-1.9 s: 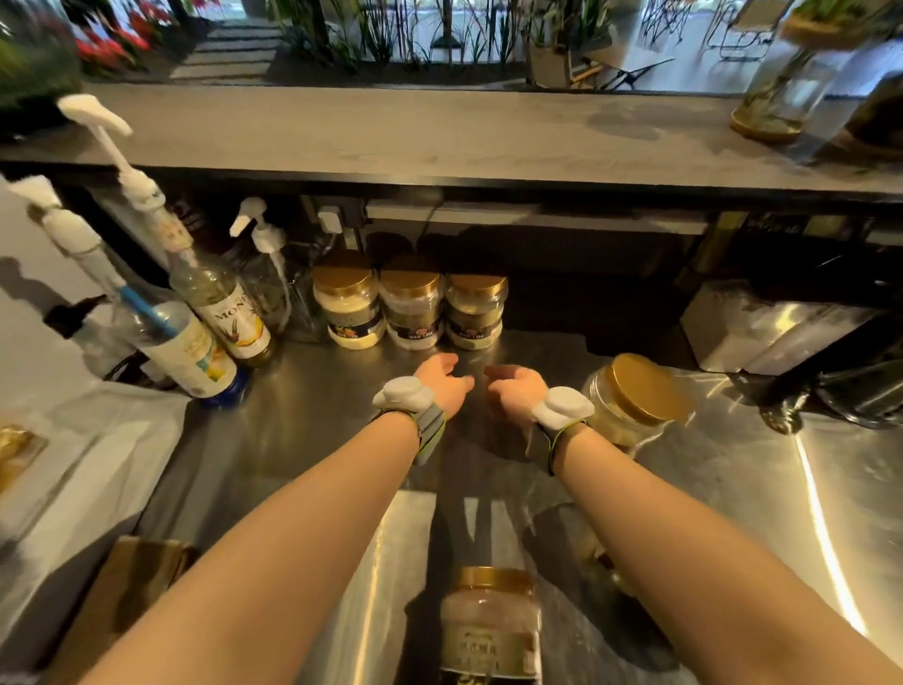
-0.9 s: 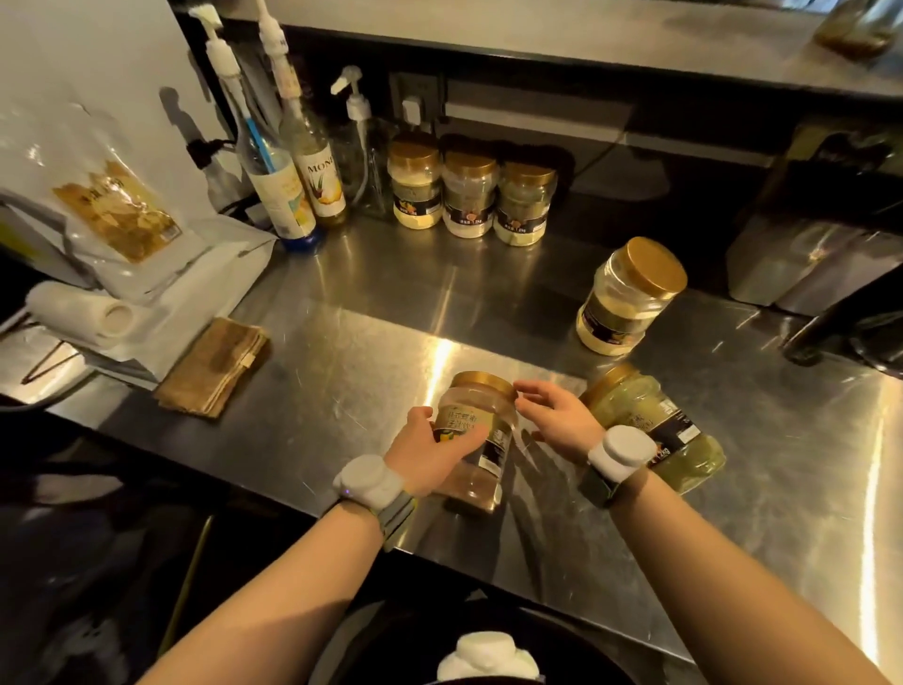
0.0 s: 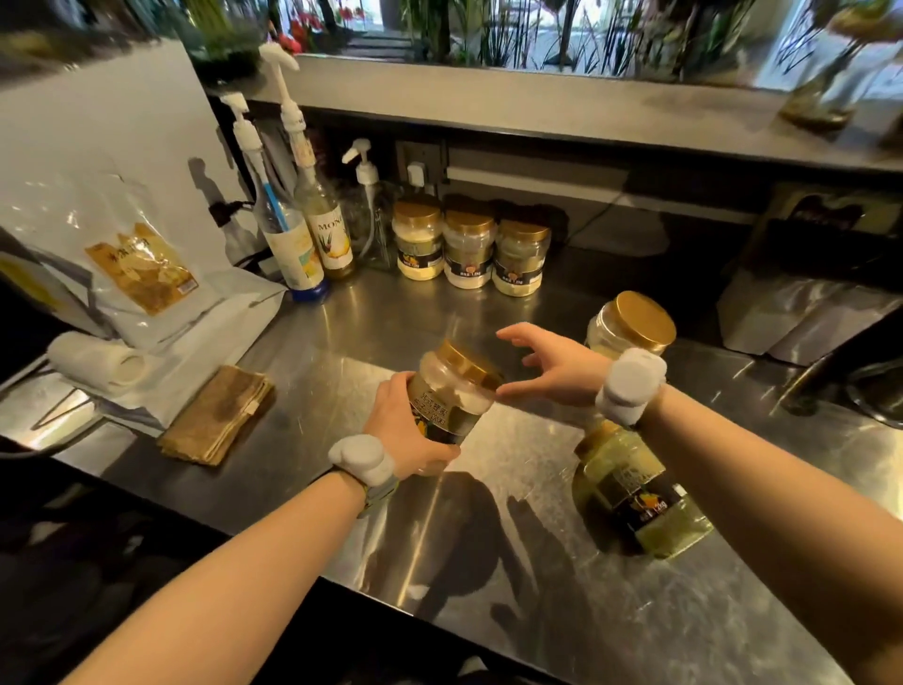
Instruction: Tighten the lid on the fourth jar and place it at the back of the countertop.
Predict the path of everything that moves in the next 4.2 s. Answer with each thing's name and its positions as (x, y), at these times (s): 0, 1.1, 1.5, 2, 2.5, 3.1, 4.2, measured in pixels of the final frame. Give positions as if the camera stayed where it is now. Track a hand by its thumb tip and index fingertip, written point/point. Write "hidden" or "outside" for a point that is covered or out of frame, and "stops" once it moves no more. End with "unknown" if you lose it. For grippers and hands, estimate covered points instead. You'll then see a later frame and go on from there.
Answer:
gold-lidded jar of brownish powder: (449, 403) (472, 353) (474, 355) (483, 359) (511, 346) (492, 329) (522, 297)
left hand: (462, 451)/(423, 380) (473, 405)/(456, 322) (475, 408)/(459, 327) (494, 414)/(472, 333) (524, 393)/(494, 322) (500, 362)/(470, 312) (497, 325)/(486, 299)
right hand: (493, 390)/(496, 332) (524, 370)/(478, 283) (520, 361)/(482, 280) (503, 342)/(488, 285) (508, 293)/(507, 270) (541, 268)/(536, 277) (543, 317)/(554, 305)

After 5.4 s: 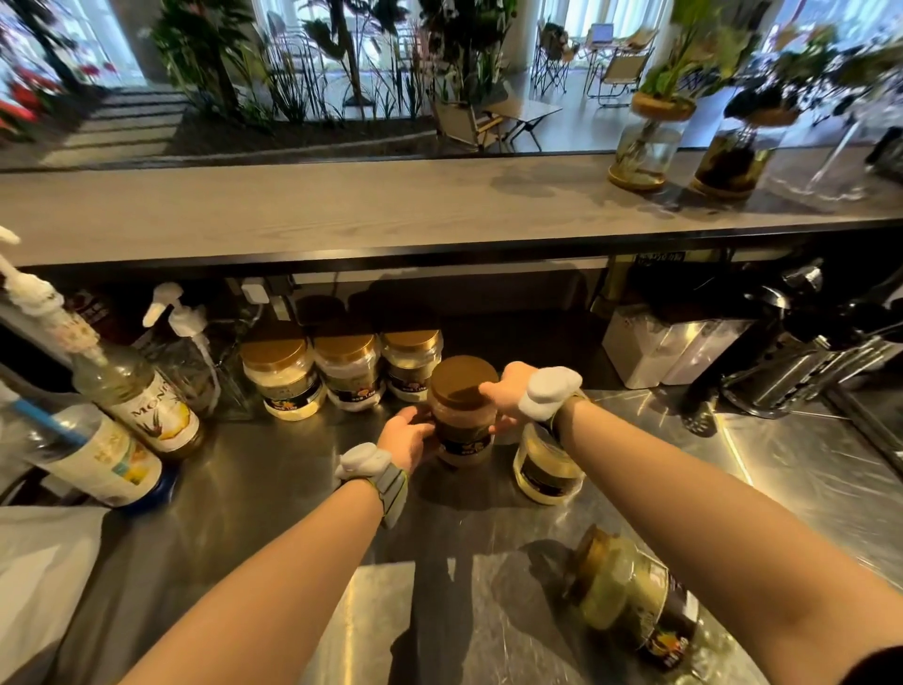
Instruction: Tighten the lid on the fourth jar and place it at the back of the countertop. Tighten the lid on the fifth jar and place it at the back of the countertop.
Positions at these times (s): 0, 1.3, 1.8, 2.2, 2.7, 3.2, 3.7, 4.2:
gold-lidded jar of brownish powder: (463, 410) (483, 368) (479, 361) stops
gold-lidded jar of cream powder: (553, 456) (553, 456) (553, 456) (553, 456) (553, 456) (553, 456) (550, 447) (504, 461)
left hand: (432, 434)/(429, 413) (469, 432)/(462, 416) (470, 419)/(455, 404) (470, 414)/(449, 397) (468, 424)/(449, 405) (499, 483)/(490, 463) (563, 507)/(516, 480) (538, 515)/(467, 456)
right hand: (481, 383)/(491, 402) (531, 393)/(514, 395) (526, 404)/(505, 385) (514, 392)/(502, 383) (518, 402)/(500, 382) (570, 448)/(558, 422) (572, 494)/(556, 437) (526, 515)/(509, 470)

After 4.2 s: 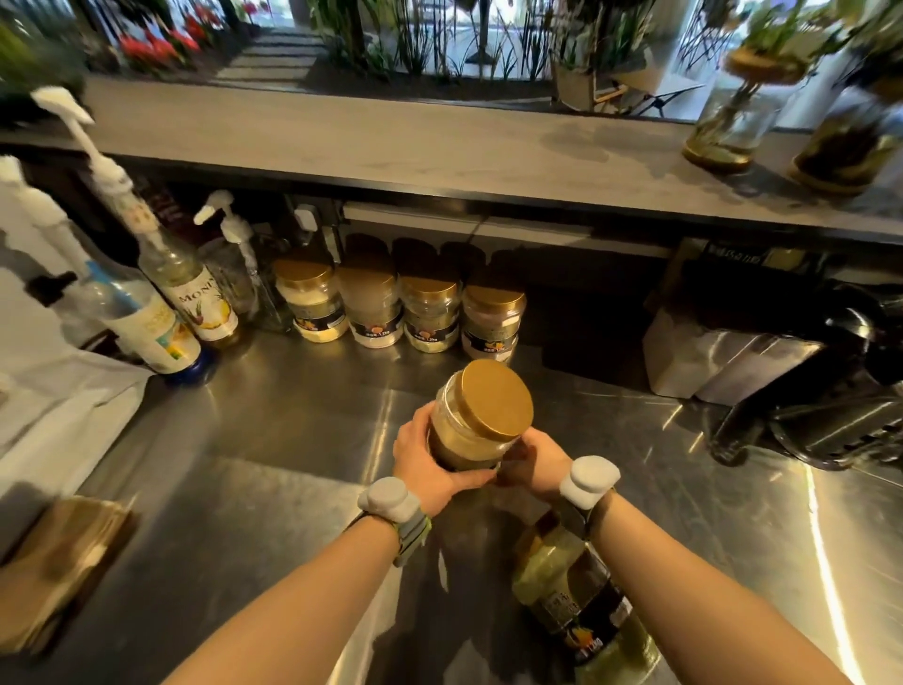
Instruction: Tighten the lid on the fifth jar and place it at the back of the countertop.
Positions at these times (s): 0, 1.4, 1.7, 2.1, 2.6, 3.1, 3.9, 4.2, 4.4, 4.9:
gold-lidded jar of cream powder: (478, 417) (392, 519) (391, 522) (391, 524) (392, 532) (399, 531) (400, 544) (399, 543) (399, 537) (397, 532)
left hand: (494, 475)/(446, 403) (397, 583)/(364, 486) (394, 583)/(365, 486) (397, 584)/(369, 486) (394, 589)/(373, 485) (400, 595)/(379, 490) (401, 602)/(382, 496) (404, 600)/(383, 496) (405, 594)/(384, 495) (414, 585)/(379, 492)
right hand: (487, 474)/(488, 431) (435, 548)/(402, 442) (436, 555)/(392, 449) (440, 553)/(385, 460) (443, 552)/(383, 471) (443, 578)/(408, 443) (432, 576)/(411, 463) (400, 543)/(429, 474) (394, 497)/(447, 498) (402, 501)/(405, 443)

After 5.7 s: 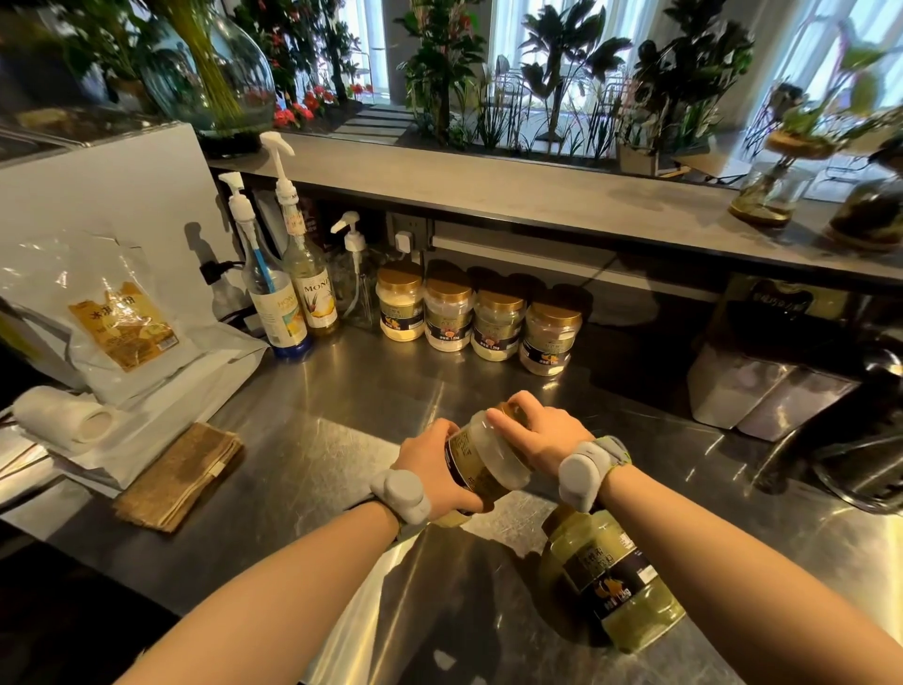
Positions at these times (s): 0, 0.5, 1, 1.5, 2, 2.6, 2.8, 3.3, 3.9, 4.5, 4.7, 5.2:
gold-lidded jar of cream powder: (484, 460) (492, 463) (485, 451) (494, 455) (496, 445) (520, 435) (530, 430) (568, 405) (610, 378) (612, 371) (609, 374) (608, 352)
left hand: (492, 502)/(468, 435) (504, 506)/(477, 435) (494, 491)/(465, 427) (504, 500)/(473, 432) (502, 485)/(475, 422) (525, 471)/(502, 417) (537, 464)/(510, 412) (573, 436)/(541, 393) (629, 401)/(565, 385) (611, 408)/(569, 372) (589, 419)/(548, 393) (581, 403)/(562, 384)
right hand: (486, 410)/(503, 411) (502, 438)/(504, 406) (524, 395)/(527, 386) (516, 403)/(513, 390) (540, 390)/(533, 390) (546, 396)/(549, 378) (550, 394)/(550, 378) (611, 361)/(599, 360) (612, 440)/(620, 406) (598, 408)/(625, 385) (602, 413)/(625, 401) (605, 387)/(619, 382)

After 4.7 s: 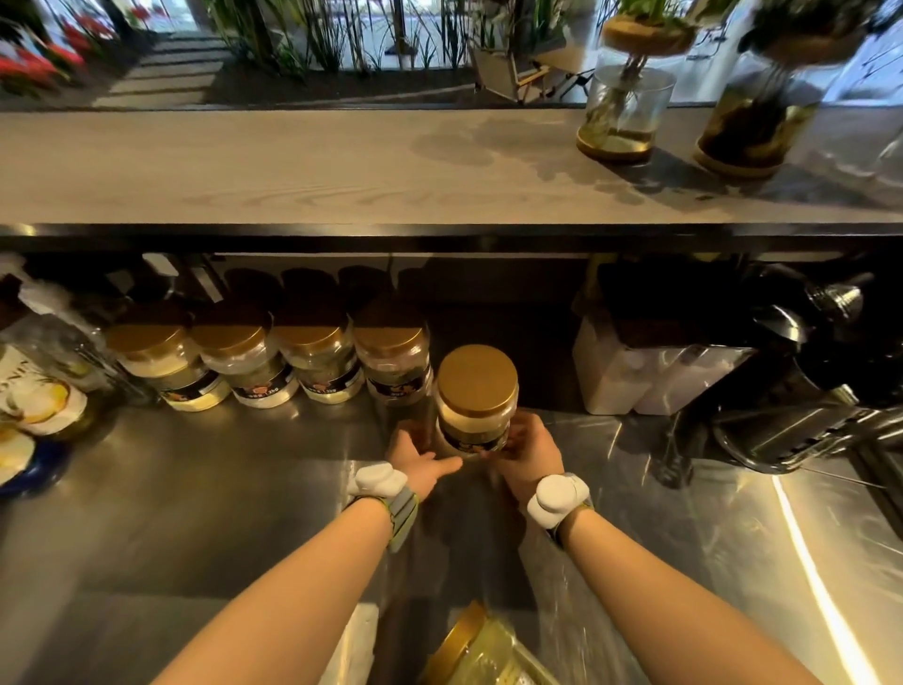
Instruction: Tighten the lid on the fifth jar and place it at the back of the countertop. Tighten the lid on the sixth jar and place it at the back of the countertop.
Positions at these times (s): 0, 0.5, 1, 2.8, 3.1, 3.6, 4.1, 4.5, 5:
gold-lidded jar of cream powder: (476, 401) (471, 366) (469, 357) stops
gold-lidded jar of green powder: (487, 661) (487, 661) (487, 661) (511, 678) outside (375, 620) (310, 620) (297, 654) (296, 642)
left hand: (464, 465)/(413, 431) (453, 438)/(430, 410) (453, 423)/(428, 395) outside outside outside/(340, 616) outside/(256, 603) outside/(259, 612) outside/(256, 606)
right hand: (477, 455)/(504, 424) (477, 413)/(494, 394) (479, 411)/(486, 388) (556, 660)/(540, 672) outside/(541, 682) (410, 679)/(415, 640) outside/(400, 589) outside/(254, 617) outside/(281, 589)

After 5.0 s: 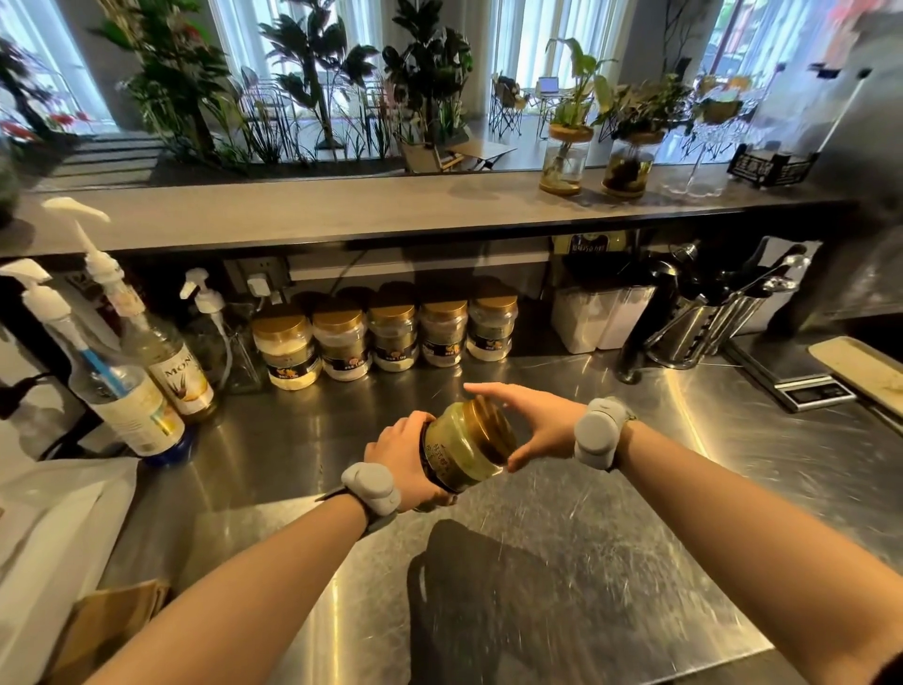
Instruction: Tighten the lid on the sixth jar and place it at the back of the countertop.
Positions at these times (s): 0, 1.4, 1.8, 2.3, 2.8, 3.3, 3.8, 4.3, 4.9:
gold-lidded jar of green powder: (463, 445) (471, 460) (477, 445) (513, 401) (550, 367) (539, 347) (538, 346) (535, 345) (526, 333)
left hand: (461, 498)/(440, 424) (464, 506)/(455, 444) (478, 487)/(453, 428) (545, 413)/(488, 388) (581, 370)/(523, 366) (528, 370)/(504, 360) (527, 369)/(503, 353) (537, 386)/(524, 375) (534, 367)/(517, 354)
right hand: (503, 468)/(470, 386) (459, 429)/(471, 396) (500, 389)/(506, 369) (560, 422)/(548, 419) (572, 394)/(574, 376) (558, 355)/(564, 334) (555, 355)/(564, 341) (562, 374)/(567, 357) (551, 363)/(554, 343)

